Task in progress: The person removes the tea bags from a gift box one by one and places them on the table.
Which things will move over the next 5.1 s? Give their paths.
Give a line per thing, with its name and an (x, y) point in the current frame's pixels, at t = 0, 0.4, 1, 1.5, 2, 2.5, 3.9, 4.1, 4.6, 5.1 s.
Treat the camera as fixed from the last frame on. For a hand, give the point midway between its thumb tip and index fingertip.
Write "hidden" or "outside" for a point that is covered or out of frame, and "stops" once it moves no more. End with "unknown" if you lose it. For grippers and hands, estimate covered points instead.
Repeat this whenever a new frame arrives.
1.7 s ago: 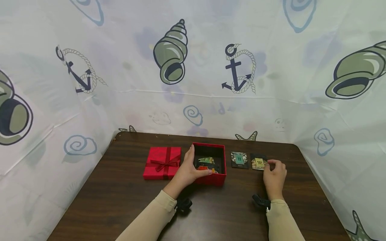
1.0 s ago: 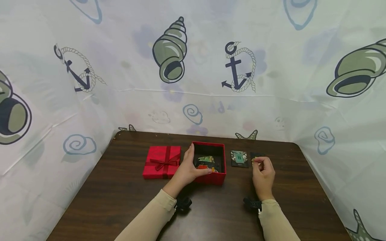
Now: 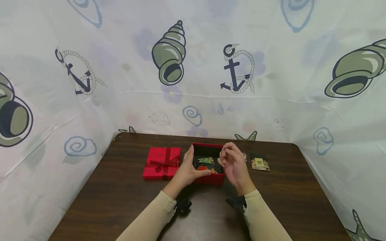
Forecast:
red tea bag: (203, 167) (203, 167) (203, 167) (203, 167) (203, 167) (201, 166) (203, 156) (202, 157) (203, 159) (207, 157)
right hand: (219, 148) (205, 144) (197, 150) (197, 147) (197, 157) (198, 164) (201, 148) (200, 150) (205, 155) (209, 154)

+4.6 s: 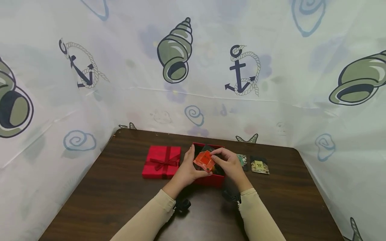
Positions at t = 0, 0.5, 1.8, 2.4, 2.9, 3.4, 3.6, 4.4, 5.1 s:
red tea bag: (205, 159) (209, 158) (291, 153) (306, 177) (302, 180) (287, 172) (283, 172) (280, 170) (280, 168)
right hand: (206, 155) (211, 155) (292, 150) (302, 170) (301, 175) (285, 169) (279, 169) (275, 170) (272, 165)

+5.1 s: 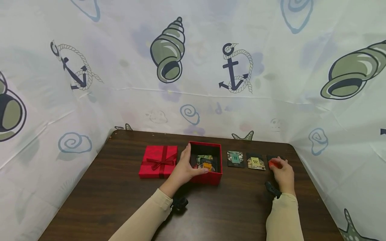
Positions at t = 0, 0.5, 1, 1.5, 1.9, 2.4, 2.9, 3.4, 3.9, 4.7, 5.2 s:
orange tea bag: (206, 165) (206, 165) (206, 165) (206, 165) (206, 165) (206, 165) (206, 165) (206, 165) (205, 167) (200, 162) (199, 159)
right hand: (268, 161) (269, 159) (279, 149) (268, 139) (227, 141) (201, 154) (195, 158) (195, 159) (195, 162) (193, 152) (192, 148)

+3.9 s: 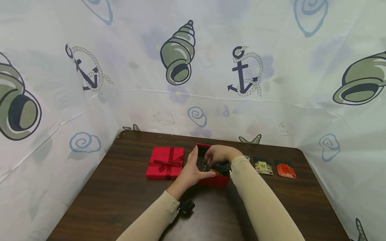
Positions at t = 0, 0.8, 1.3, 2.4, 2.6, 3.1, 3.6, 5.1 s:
orange tea bag: (212, 169) (208, 165) (207, 162) (223, 152) (230, 156) (244, 164) (248, 182) (245, 188)
right hand: (202, 164) (200, 155) (199, 150) (220, 148) (228, 151) (242, 162) (246, 174) (241, 187)

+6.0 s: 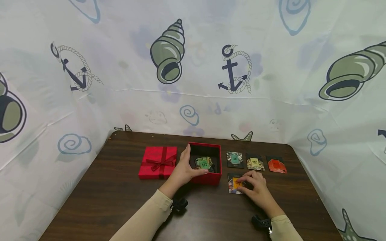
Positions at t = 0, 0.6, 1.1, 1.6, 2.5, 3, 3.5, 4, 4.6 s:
right hand: (232, 185) (233, 183) (236, 176) (219, 160) (194, 146) (192, 150) (191, 154) (191, 160) (192, 165)

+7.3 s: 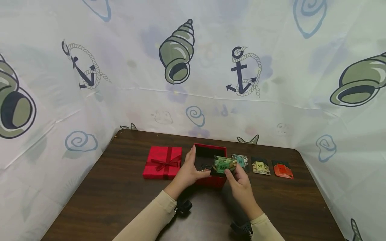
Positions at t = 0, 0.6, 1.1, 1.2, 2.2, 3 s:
green tea bag: (224, 167) (256, 173) (267, 187) (267, 187) (264, 187) (264, 187)
right hand: (221, 168) (256, 170) (265, 180) (264, 181) (258, 186) (257, 185)

